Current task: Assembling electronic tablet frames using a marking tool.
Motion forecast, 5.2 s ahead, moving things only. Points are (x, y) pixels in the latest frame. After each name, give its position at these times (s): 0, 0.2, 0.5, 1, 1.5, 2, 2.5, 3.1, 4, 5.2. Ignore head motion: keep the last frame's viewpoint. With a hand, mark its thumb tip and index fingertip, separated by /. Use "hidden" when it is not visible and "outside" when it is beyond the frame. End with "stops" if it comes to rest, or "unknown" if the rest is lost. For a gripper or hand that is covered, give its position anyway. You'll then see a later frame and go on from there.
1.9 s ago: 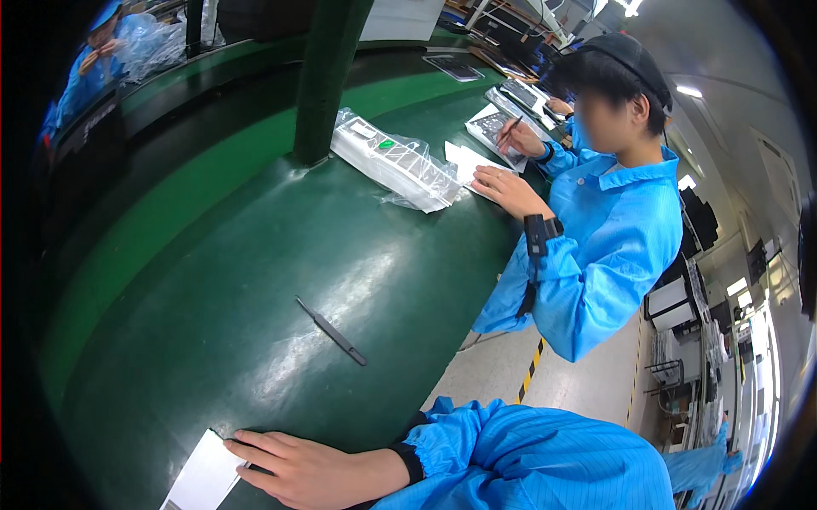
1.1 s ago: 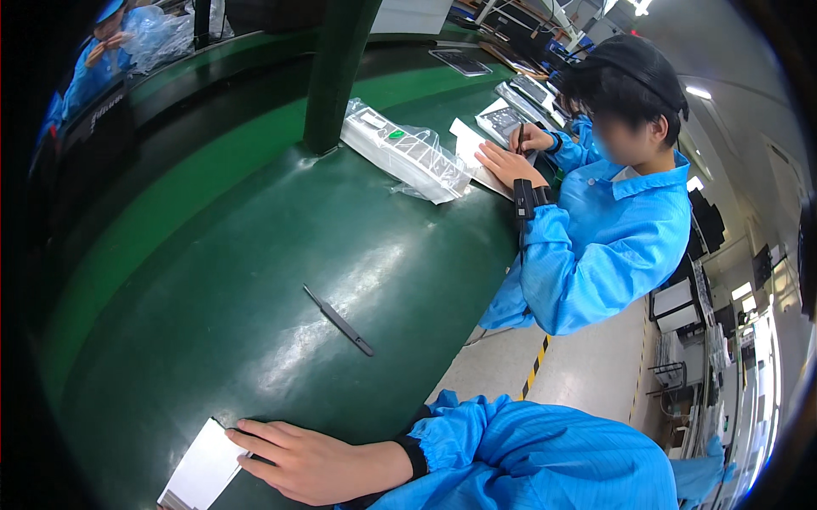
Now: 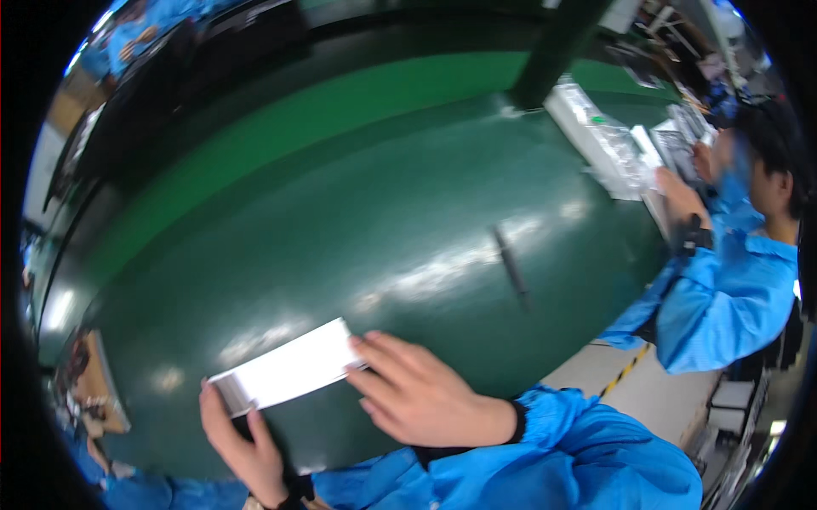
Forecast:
black tweezers: (511, 265) (511, 265) (511, 265) (509, 274) (507, 283) (506, 291) (503, 293) (529, 286) (555, 291) (583, 252)
white sheet of adhesive pads: (287, 367) (292, 368) (290, 360) (304, 354) (309, 347) (352, 318) (347, 326) stops
gray tablet frame on white liner: hidden hidden hidden hidden hidden hidden hidden hidden (637, 60) (504, 37)
left hand: (250, 417)/(209, 387) (257, 414)/(213, 388) (255, 402)/(211, 376) (273, 395)/(231, 373) (278, 391)/(235, 371) (307, 382)/(264, 354) (289, 386)/(251, 345) (301, 389)/(268, 351) (196, 322)/(201, 275) (405, 30)/(404, 27)
right hand: (375, 406)/(357, 369) (383, 403)/(365, 367) (387, 390)/(366, 360) (499, 281)/(500, 237) (525, 273)/(511, 260) (486, 307)/(496, 258) (475, 301)/(477, 285) (520, 284)/(501, 270) (531, 290)/(525, 268) (560, 267)/(567, 238)

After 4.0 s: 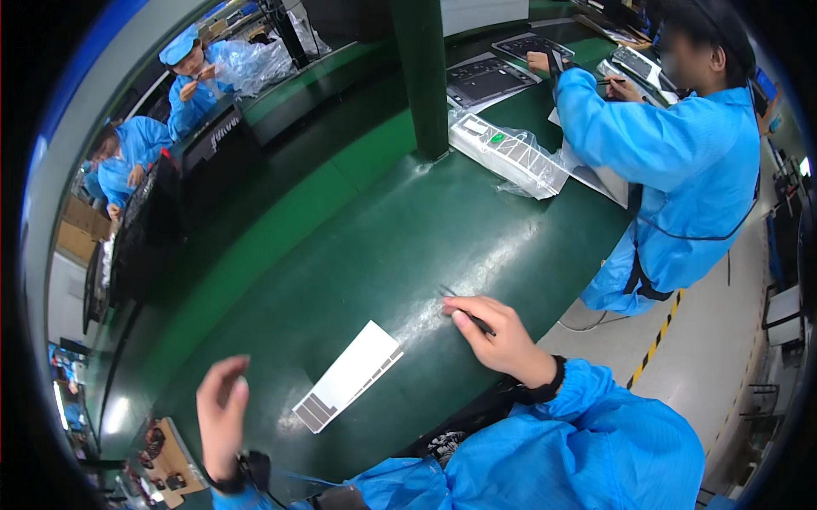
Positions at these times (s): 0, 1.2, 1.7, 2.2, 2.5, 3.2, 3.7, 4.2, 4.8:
black tweezers: (468, 314) (504, 268) (501, 279) (502, 263) (521, 271) (342, 367) (341, 372) (369, 332) (364, 336)
white sheet of adhesive pads: (349, 376) (349, 376) (349, 376) (349, 376) (349, 376) (339, 398) (333, 400) (327, 403) (315, 409)
gray tablet frame on white liner: (488, 80) (410, 91) (263, 264) (389, 327) (396, 332) stops
left hand: (245, 386)/(242, 360) (333, 118)/(332, 114) (179, 308)/(197, 305) (328, 365)/(327, 373) (356, 422)/(331, 400) (374, 426)/(350, 402) unknown
right hand: (456, 316)/(448, 301) (493, 286)/(491, 260) (495, 278)/(480, 262) (480, 268)/(475, 246) (504, 268)/(503, 246) (337, 367)/(338, 368) (336, 371)/(335, 369) (360, 328)/(354, 322) (356, 337)/(355, 336)

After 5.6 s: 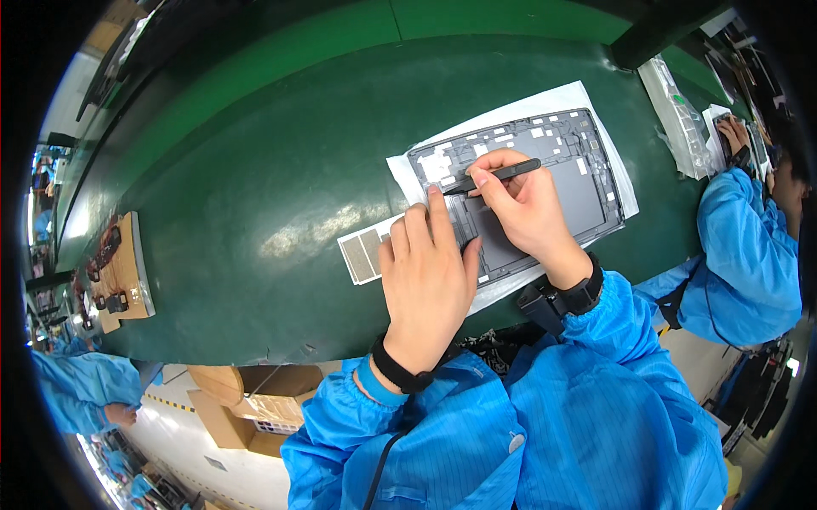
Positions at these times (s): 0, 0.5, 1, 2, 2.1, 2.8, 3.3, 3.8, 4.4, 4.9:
black tweezers: (493, 177) (509, 194) (435, 213) (512, 235) (512, 236) (512, 239) (532, 214) (442, 220) (493, 196) (648, 186)
white sheet of adhesive pads: (378, 249) (378, 249) (392, 245) (389, 245) (389, 245) (389, 245) (389, 245) (388, 248) (389, 249) (471, 257)
left hand: (470, 245)/(437, 198) (462, 284)/(412, 232) (434, 305)/(408, 265) (440, 304)/(427, 278) (443, 304)/(431, 277) (475, 298)/(465, 259) (503, 307)/(480, 255) (458, 304)/(427, 260) (454, 304)/(429, 261) (577, 274)/(587, 237)
right hand: (474, 171)/(469, 173) (500, 183)/(491, 192) (423, 214)/(421, 215) (506, 232)/(491, 220) (504, 232)/(490, 221) (498, 236)/(486, 227) (538, 203)/(522, 210) (428, 222)/(426, 224) (485, 190)/(474, 173) (647, 179)/(648, 165)

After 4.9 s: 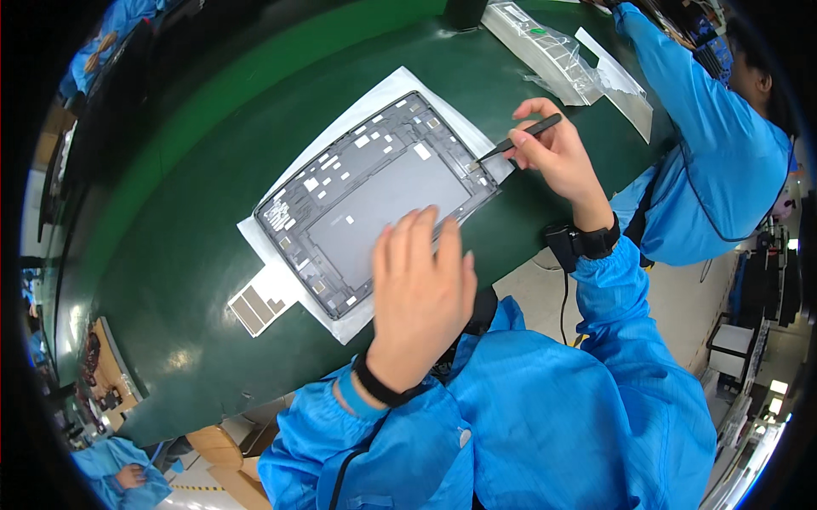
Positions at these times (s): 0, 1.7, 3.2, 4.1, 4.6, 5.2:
black tweezers: (520, 138) (548, 131) (483, 151) (469, 175) (443, 173) (486, 173)
gray tablet frame on white liner: (375, 204) (375, 204) (314, 132) (172, 120) stops
left hand: (455, 262)/(445, 221) (406, 224)/(363, 198) (203, 124)/(205, 144) outside/(372, 4) outside (184, 23)/(195, 24)
right hand: (513, 131)/(514, 115) (530, 114)/(519, 124) (470, 150)/(479, 152) (472, 175)/(478, 171) (445, 177)/(456, 167) (460, 128)/(452, 129)

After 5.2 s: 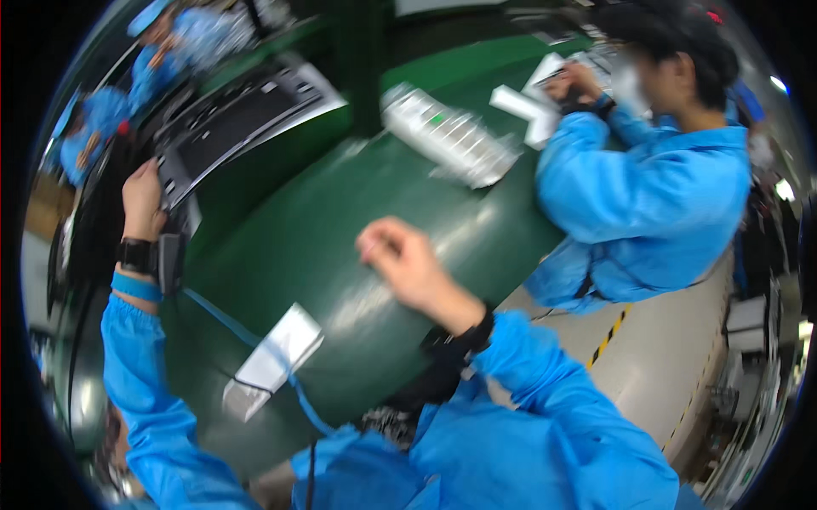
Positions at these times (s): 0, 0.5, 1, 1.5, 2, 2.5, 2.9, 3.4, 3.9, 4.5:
black tweezers: (402, 272) (431, 269) (343, 316) (270, 355) (279, 354) (304, 327) (290, 321) (291, 319) (291, 317) (297, 304)
white sheet of adhesive pads: (273, 361) (273, 361) (273, 361) (283, 368) (280, 372) (272, 375) (257, 379) stops
gray tablet frame on white liner: (240, 124) (263, 337) (308, 326) stops
left hand: (156, 161)/(166, 159) (208, 346)/(204, 332) (295, 411)/(270, 388) (324, 408)/(296, 381) (328, 410)/(300, 382) (325, 411)/(298, 383) (301, 393)/(288, 380) (298, 392)/(290, 383) (317, 376)/(284, 353) (333, 377)/(281, 354)
right hand: (365, 244)/(365, 243) (393, 281)/(391, 270) (450, 255)/(448, 257) (267, 358)/(263, 357) (276, 358)/(272, 360) (296, 319)/(291, 321) (285, 319)/(284, 309) unknown

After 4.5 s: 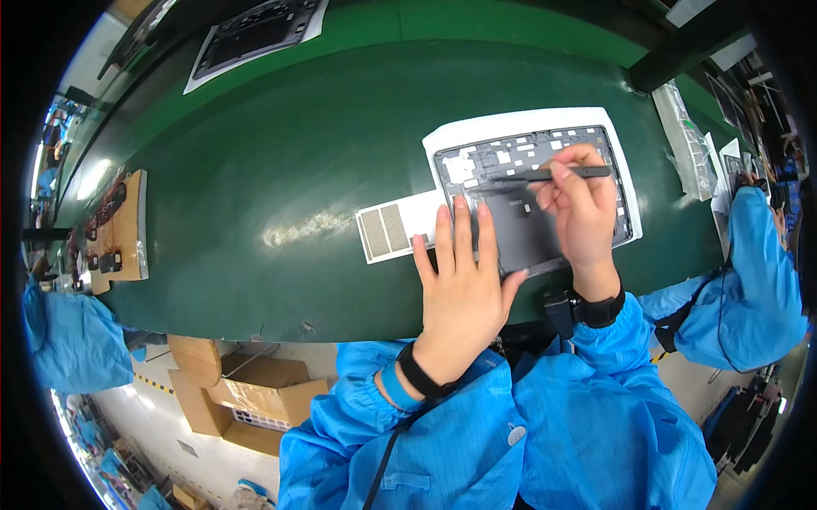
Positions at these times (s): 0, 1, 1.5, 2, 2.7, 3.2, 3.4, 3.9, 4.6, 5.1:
black tweezers: (551, 175) (483, 221) (527, 241) (524, 245) (527, 255) (529, 261) (528, 261) (563, 224) (479, 217) (523, 210)
left hand: (506, 273)/(477, 213) (449, 303)/(443, 259) (434, 305)/(430, 284) (450, 304)/(453, 292) (451, 303)/(456, 292) (486, 312)/(485, 265) (497, 310)/(489, 262) (391, 298)/(375, 251) (403, 280)/(391, 235) (405, 282)/(392, 236)
right hand: (553, 165)/(549, 162) (473, 221)/(463, 211) (520, 231)/(507, 224) (521, 243)/(509, 235) (519, 254)/(510, 249) (517, 257)/(510, 251) (516, 259)/(511, 254) (564, 217)/(551, 216) (469, 213)/(462, 217) (528, 198)/(516, 177)

